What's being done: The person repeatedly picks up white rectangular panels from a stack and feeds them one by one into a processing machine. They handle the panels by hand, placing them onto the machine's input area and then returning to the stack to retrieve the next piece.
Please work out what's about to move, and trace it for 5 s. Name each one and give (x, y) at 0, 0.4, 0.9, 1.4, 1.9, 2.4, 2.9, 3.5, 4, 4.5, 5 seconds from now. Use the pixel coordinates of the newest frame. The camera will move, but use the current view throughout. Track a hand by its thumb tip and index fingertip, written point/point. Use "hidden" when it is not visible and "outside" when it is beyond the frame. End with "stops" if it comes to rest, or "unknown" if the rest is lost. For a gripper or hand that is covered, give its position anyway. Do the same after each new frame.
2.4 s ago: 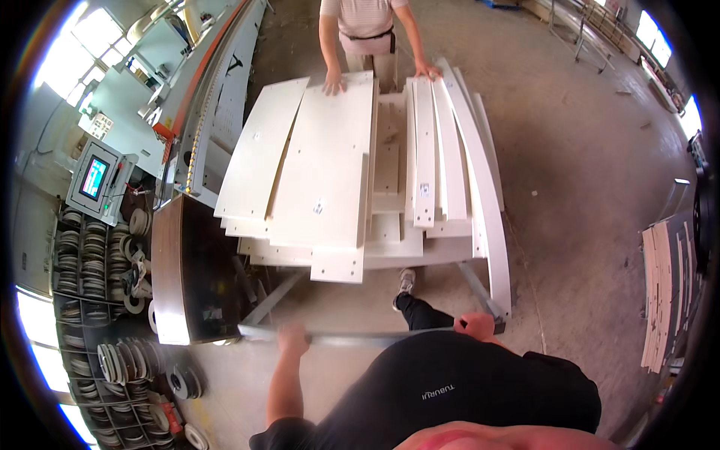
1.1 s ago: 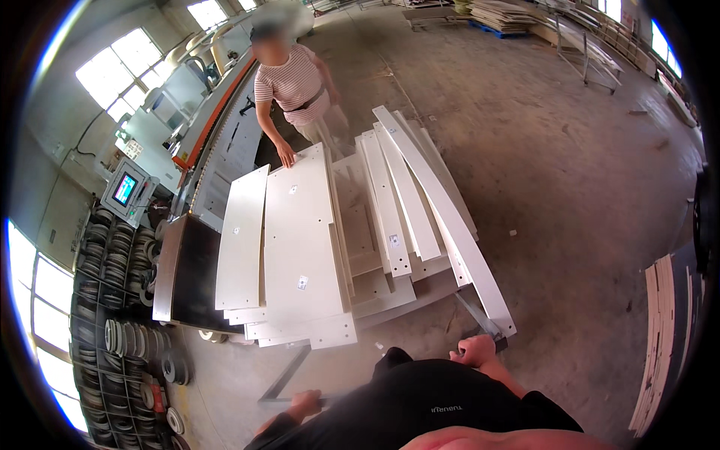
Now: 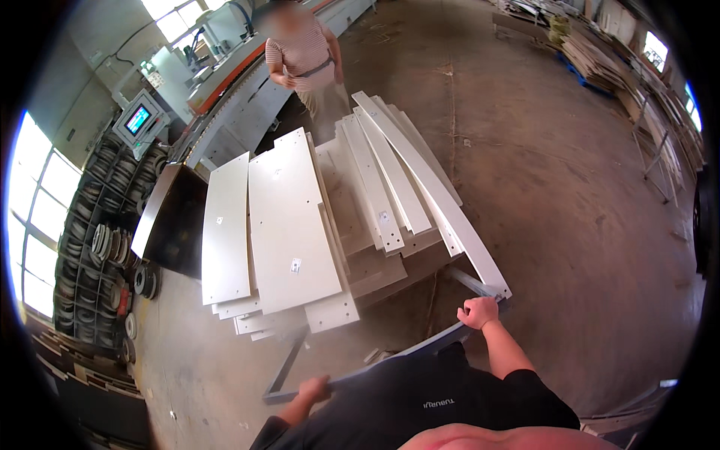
metal cart loaded with white panels: (338, 242) (363, 248) (366, 225) (369, 190) (401, 221) (388, 252) (382, 333) (343, 252) stops
left hand: (327, 392)/(327, 384) (363, 414)/(358, 400) (413, 394)/(407, 384) (451, 349)/(440, 340) (501, 350)/(479, 341) (504, 424)/(480, 432) outside outside outside outside outside
right hand: (460, 310)/(470, 313) (500, 293)/(508, 294) (516, 233)/(523, 235) (488, 272)/(488, 262) (513, 263)/(512, 256) (520, 270)/(521, 263) (501, 405)/(508, 384) (438, 447)/(445, 437) outside (235, 433)/(245, 427) (190, 375)/(199, 376)

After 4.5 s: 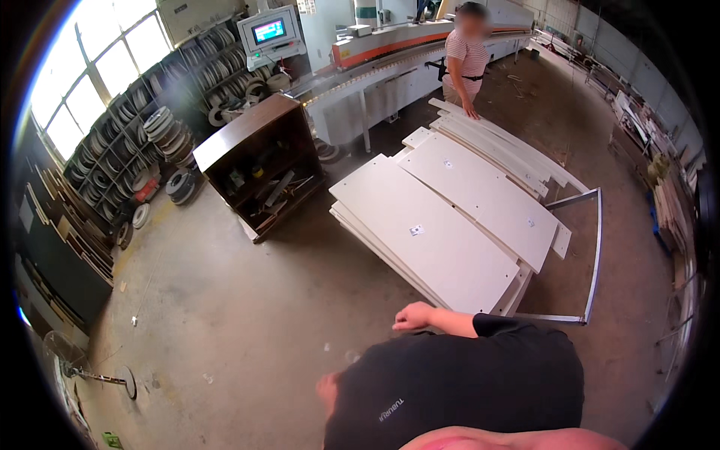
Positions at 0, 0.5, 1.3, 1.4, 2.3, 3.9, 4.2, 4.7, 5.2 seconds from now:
left hand: (342, 381)/(340, 377) (260, 380)/(262, 385) (272, 193)/(271, 196) (278, 180)/(278, 181) (298, 156)/(300, 159) (283, 168)/(282, 173) (302, 149)/(302, 153) (320, 138)/(321, 143) (323, 137)/(324, 142)
right hand: (395, 329)/(401, 325) (348, 263)/(354, 267) (351, 208)/(355, 216) (348, 213)/(350, 222) (292, 200)/(291, 209) (343, 134)/(348, 139) (348, 136)/(349, 142) (345, 145)/(346, 150) (348, 128)/(351, 134)

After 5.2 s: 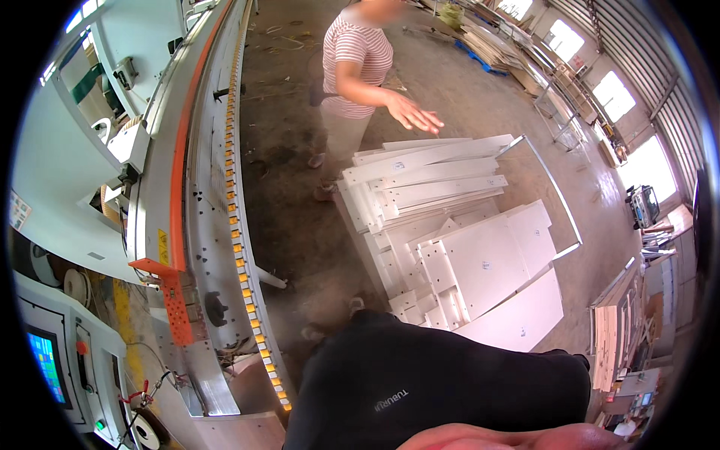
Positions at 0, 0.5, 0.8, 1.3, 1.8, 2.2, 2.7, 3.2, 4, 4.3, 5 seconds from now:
long narrow white panel: (430, 156) (430, 156) (430, 156) (430, 156) (430, 156) (430, 156) (430, 156) (430, 156) (430, 156) (430, 156) (425, 171)
left hand: (324, 370)/(320, 366) (327, 370)/(321, 367) (326, 370)/(320, 366) (319, 394)/(316, 384) (324, 406)/(322, 392) (327, 408)/(323, 392) (325, 401)/(324, 389) (327, 367)/(327, 360) (319, 346)/(321, 349) (322, 321)/(323, 326) (317, 296)/(315, 299)
right hand: (442, 362)/(440, 358) (451, 344)/(454, 339) (394, 303)/(395, 296) (395, 305)/(392, 304) (415, 309)/(411, 300) (427, 304)/(428, 309) (416, 308)/(406, 314) (403, 308)/(401, 308) (411, 324)/(406, 323) (385, 278)/(384, 275) (373, 190)/(365, 172)

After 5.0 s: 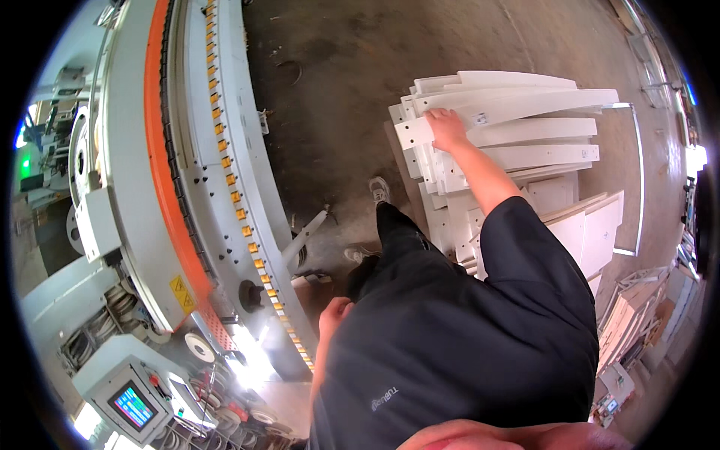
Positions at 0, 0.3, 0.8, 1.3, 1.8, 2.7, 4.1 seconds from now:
long narrow white panel: (509, 109) (506, 113) (485, 179) (380, 266) (347, 276) (312, 287) (309, 214)
left hand: (352, 308)/(350, 304) (357, 295)/(356, 290) (337, 257)/(314, 244) (278, 324)/(268, 317) (255, 317)/(257, 311) (263, 304)/(250, 308) (248, 254)/(232, 250)
right hand: (435, 141)/(427, 114) (427, 154)/(418, 130) (366, 248)/(353, 229) (409, 232)/(422, 210) (404, 227)/(424, 208) (379, 260)/(394, 251) (341, 202)/(349, 184)

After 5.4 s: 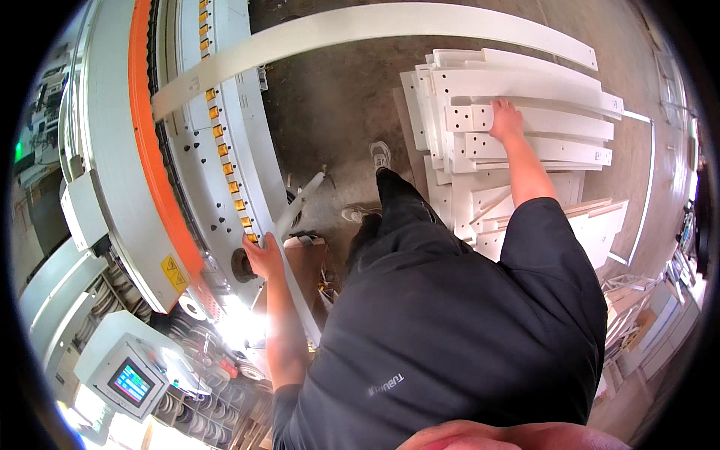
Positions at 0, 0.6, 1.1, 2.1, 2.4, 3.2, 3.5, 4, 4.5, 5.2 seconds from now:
narrow white drilled panel: (531, 120) (445, 204) (329, 252) (291, 264) (291, 241) (214, 37) stops
narrow white drilled panel: (542, 150) (542, 150) (542, 150) (542, 150) (542, 150) (542, 150) (541, 156) (533, 159) (424, 244) (309, 263)
left hand: (267, 235)/(245, 233) (366, 233)/(364, 214) (258, 274)/(273, 262) (253, 274)/(240, 274) (246, 256)/(233, 256) (274, 236)/(248, 231) (272, 238)/(245, 232) (273, 239)/(245, 233) (345, 245)/(356, 232) (253, 272)/(259, 267)
right hand: (495, 131)/(495, 103) (375, 217)/(367, 186) (408, 211)/(427, 196) (356, 239)/(376, 235) (352, 216)/(371, 212) (411, 200)/(412, 183) (479, 159)/(491, 133) (472, 167)/(470, 143) (347, 253)/(333, 228) (405, 222)/(424, 213)

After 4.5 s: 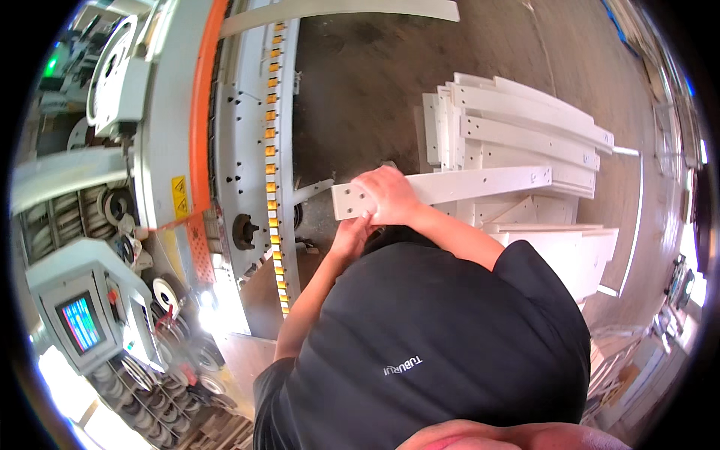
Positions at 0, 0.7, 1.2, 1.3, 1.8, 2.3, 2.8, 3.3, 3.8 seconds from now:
narrow white drilled panel: (448, 187) (305, 245) (288, 249) (290, 243) (303, 201) (345, 144) stops
narrow white drilled panel: hidden hidden hidden hidden hidden (525, 163) (536, 160) (511, 142) (384, 202)
left hand: (362, 210)/(372, 204) (254, 236)/(260, 235) (254, 238)/(238, 244) (254, 237)/(238, 241) (251, 205)/(233, 209) (279, 185)/(261, 178) (284, 194)/(259, 184) (301, 194)/(278, 177) (305, 211)/(321, 204)
right hand: (365, 213)/(358, 182) (417, 207)/(434, 204) (376, 221)/(394, 221) (377, 219)/(395, 219) (378, 181)/(397, 184) (374, 214)/(374, 206) (473, 145)/(482, 124) (450, 162)/(449, 137) (373, 193)/(380, 178)

